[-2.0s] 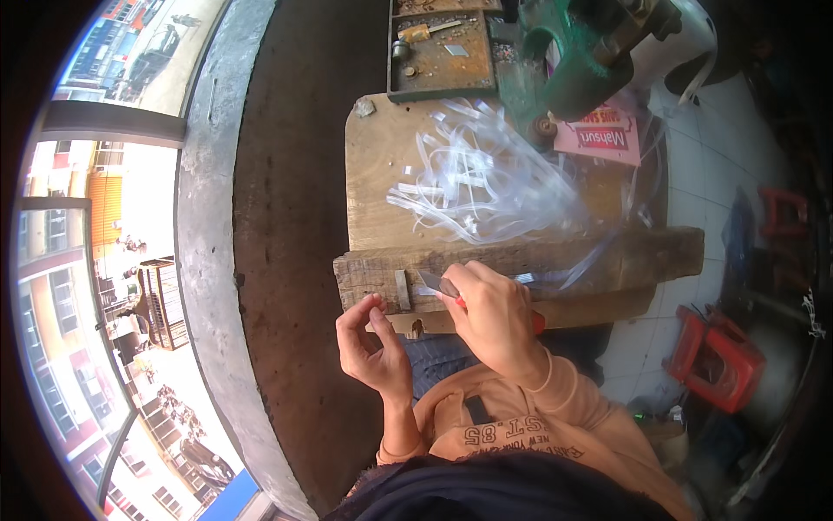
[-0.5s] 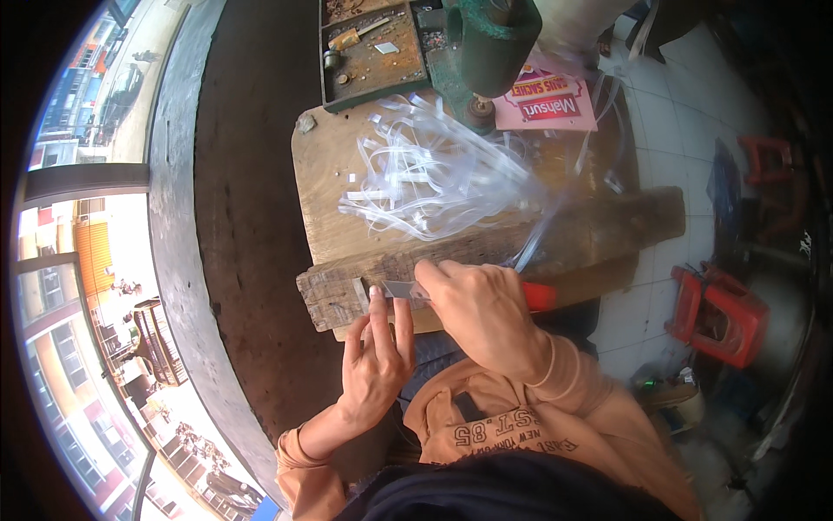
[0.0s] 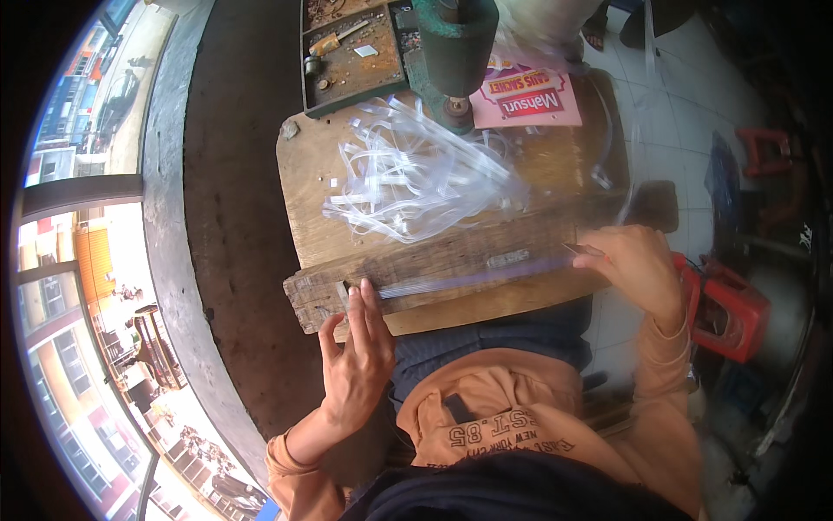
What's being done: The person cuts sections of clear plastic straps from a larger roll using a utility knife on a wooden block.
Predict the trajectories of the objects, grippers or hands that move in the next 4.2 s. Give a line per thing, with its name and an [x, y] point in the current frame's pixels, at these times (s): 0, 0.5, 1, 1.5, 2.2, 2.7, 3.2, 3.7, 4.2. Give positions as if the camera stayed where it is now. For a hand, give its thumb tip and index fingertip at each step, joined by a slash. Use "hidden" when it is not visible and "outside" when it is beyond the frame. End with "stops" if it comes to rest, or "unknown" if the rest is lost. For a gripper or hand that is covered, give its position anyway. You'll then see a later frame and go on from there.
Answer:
red utility knife: [592, 251] [626, 234] [626, 235] [667, 272] [644, 320] [637, 325] [637, 329] [592, 292] [579, 275]
long bunch of clear plastic straps: [482, 276] [485, 266] [487, 266] [493, 264] [491, 264] [499, 262] [512, 258] [522, 258] [519, 258]
left hand: [361, 328]/[362, 287] [360, 327]/[359, 288] [361, 331]/[388, 281] [349, 332]/[408, 284] [348, 332]/[408, 283] [383, 316]/[391, 263] [563, 241]/[589, 230] [563, 250]/[588, 236] [561, 249]/[590, 235]
right hand: [578, 261]/[594, 250] [602, 236]/[621, 238] [604, 230]/[622, 229] [602, 240]/[604, 235] [603, 282]/[551, 236] [594, 285]/[555, 232] [590, 287]/[550, 236] [587, 294]/[599, 264] [571, 282]/[579, 278]

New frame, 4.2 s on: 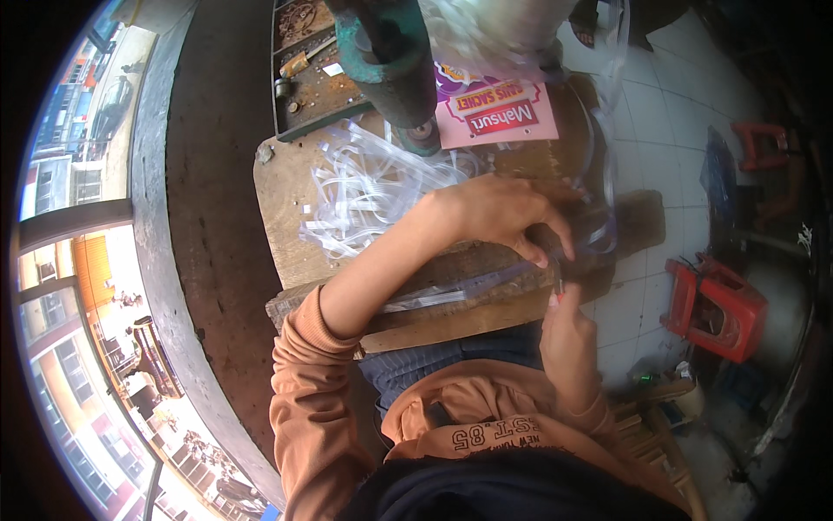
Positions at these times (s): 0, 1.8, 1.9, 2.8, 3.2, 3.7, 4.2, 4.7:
red utility knife: [558, 292] [605, 242] [605, 242] [565, 334] [627, 296] [716, 169] [631, 281] [538, 361]
long bunch of clear plastic straps: [495, 277] [575, 250] [574, 249] [556, 264] [538, 349] [483, 341] [524, 424] [471, 329]
short bunch of clear plastic strap pieces: hidden [349, 324] [306, 324] hidden hidden hidden hidden hidden
left hand: [537, 268]/[568, 253] [282, 288]/[263, 285] [210, 312]/[197, 306] [521, 333]/[521, 313] [452, 419]/[441, 412] [303, 438]/[303, 429] [394, 398]/[384, 392] [441, 349]/[433, 341]
right hand: [550, 299]/[559, 295] [588, 248]/[597, 231] [589, 247]/[598, 231] [539, 329]/[539, 317] [602, 263]/[598, 253] [684, 121]/[696, 114] [758, 396]/[763, 407] [493, 352]/[499, 311]

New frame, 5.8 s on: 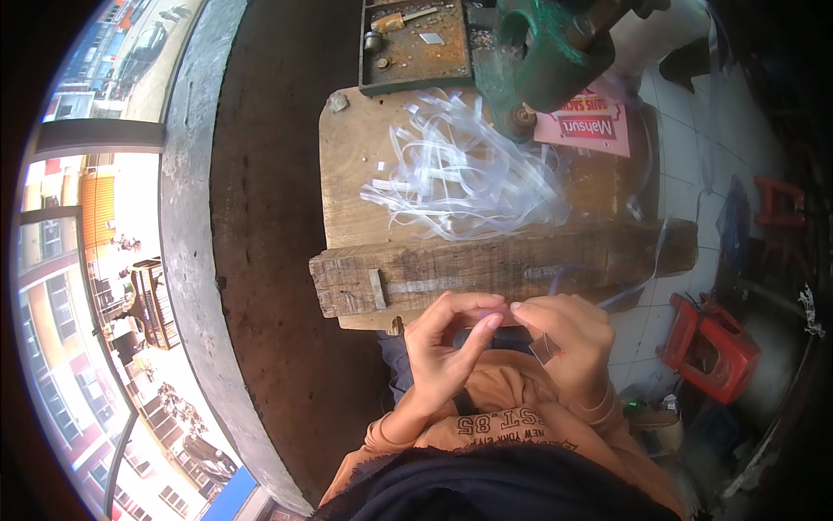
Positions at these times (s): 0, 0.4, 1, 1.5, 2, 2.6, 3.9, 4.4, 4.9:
red utility knife: [548, 348] [547, 338] [538, 338] [502, 323] [418, 306] [415, 293] stops
long bunch of clear plastic straps: [554, 283] [553, 282] [555, 276] [543, 277] [551, 315] [556, 316] [565, 310] [571, 307] [571, 306]
left hand: [494, 316]/[494, 301] [487, 311]/[496, 291] [485, 308]/[491, 283] [456, 307]/[461, 284] [353, 302]/[355, 291] [405, 341]/[404, 321] [458, 353]/[430, 308] [452, 355]/[440, 327] [453, 353]/[441, 331]
right hand: [536, 330]/[521, 303] [529, 320]/[528, 306] [520, 318]/[524, 302] [497, 311]/[491, 295] [420, 301]/[421, 288] [416, 296]/[420, 280] [412, 295]/[416, 282] stops

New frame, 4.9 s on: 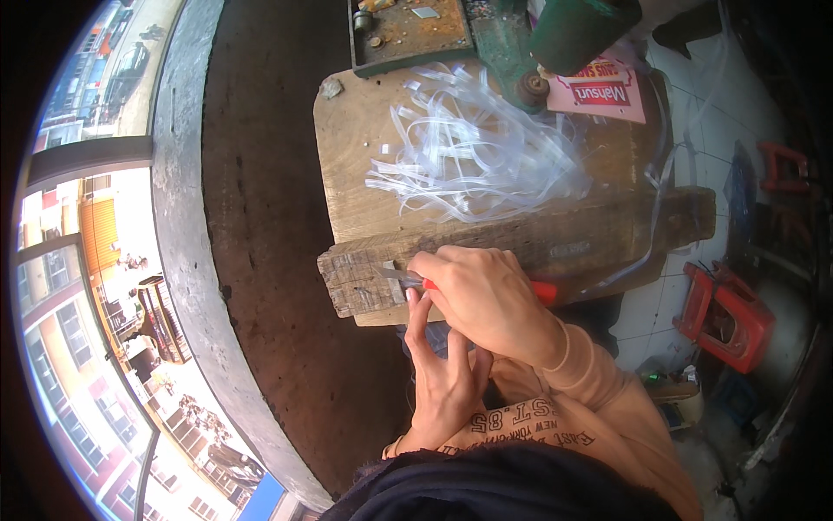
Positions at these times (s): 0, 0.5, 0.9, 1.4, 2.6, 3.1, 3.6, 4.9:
red utility knife: [429, 283] [426, 282] [433, 279] [655, 250] [704, 245] [523, 289] [524, 287] [561, 290]
long bunch of clear plastic straps: [599, 284] [599, 284] [606, 281] [527, 269] [562, 252] [562, 248] [572, 254] [506, 278]
left hand: [478, 343]/[464, 321] [473, 341]/[451, 310] [432, 329]/[432, 306] [425, 320]/[439, 282] [408, 312]/[466, 263] [414, 313]/[449, 266] [421, 312]/[444, 263] [425, 309]/[442, 264]
right hand: [429, 291]/[436, 277] [427, 283]/[429, 273] [432, 280]/[444, 263] [632, 268]/[635, 260] [680, 235]/[702, 193] [526, 277]/[529, 270] [524, 278]/[536, 278] [556, 291]/[569, 287]

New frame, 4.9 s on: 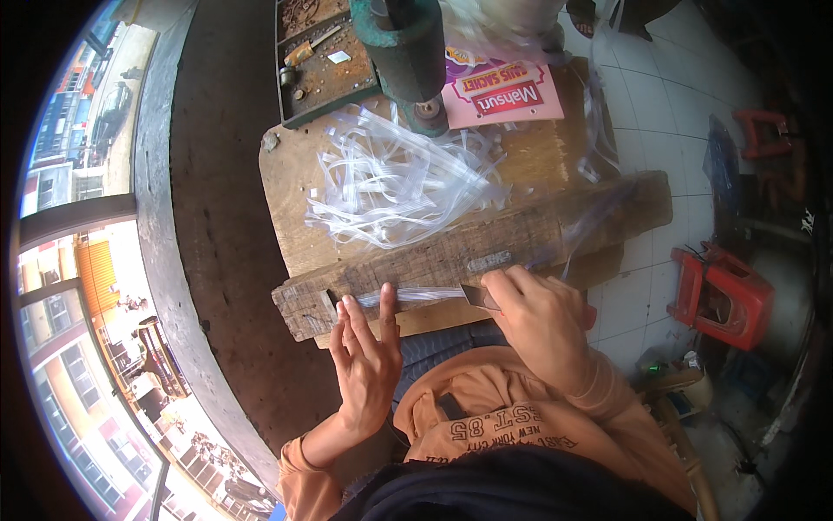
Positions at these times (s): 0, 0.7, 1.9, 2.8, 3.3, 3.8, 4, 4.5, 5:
red utility knife: [492, 301] [641, 219] [671, 270] [632, 254] [630, 322] [631, 329] [633, 329] [630, 327] [626, 325]
long bunch of clear plastic straps: [440, 294] [489, 270] [481, 263] [476, 264] [473, 267] [478, 260] [483, 259] [537, 237] [496, 263]
left hand: [375, 329]/[380, 287] [368, 329]/[378, 287] [377, 325]/[377, 287] [369, 327]/[373, 288] [355, 332]/[379, 286] [373, 330]/[371, 290] [379, 331]/[367, 292] [516, 269]/[556, 238] [532, 261]/[569, 244]
right hand: [489, 302]/[500, 297] [606, 227]/[633, 222] [606, 238]/[597, 219] [581, 246]/[573, 227] [596, 283]/[548, 240] [595, 283]/[556, 236] [593, 282]/[556, 234] [585, 285]/[554, 236] [581, 288]/[552, 242]

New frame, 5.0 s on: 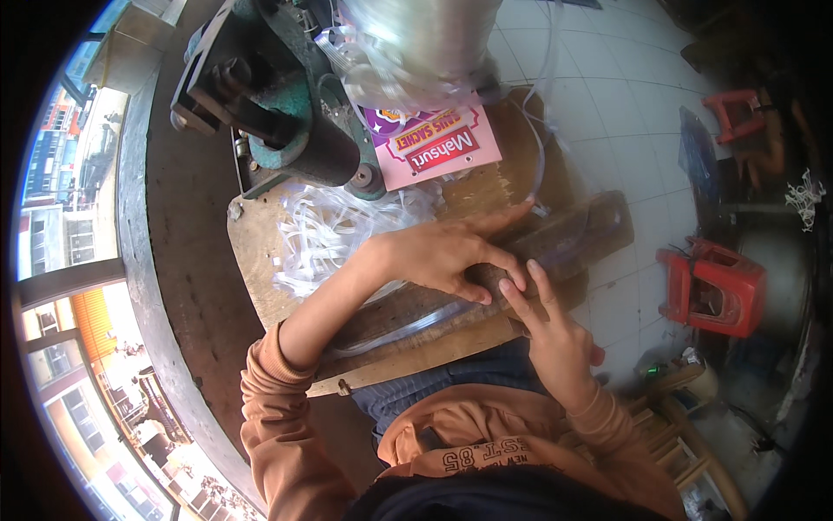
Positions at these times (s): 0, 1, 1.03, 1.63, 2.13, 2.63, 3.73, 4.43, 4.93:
red utility knife: [594, 353] [537, 350] [539, 348] [537, 327] [535, 325] [537, 321] [534, 324] [534, 325] [528, 333]
long bunch of clear plastic straps: [453, 309] [445, 314] [444, 313] [442, 317] [442, 317] hidden [441, 318] stops
left hand: [486, 305]/[523, 284] [486, 306]/[536, 282] stops
right hand: [546, 320]/[506, 282] [521, 365]/[541, 331] [521, 360]/[542, 324] [519, 342]/[537, 322] [516, 338]/[534, 320] [517, 333]/[537, 314] [515, 335]/[533, 315] [514, 336]/[533, 320] [511, 342]/[531, 330]

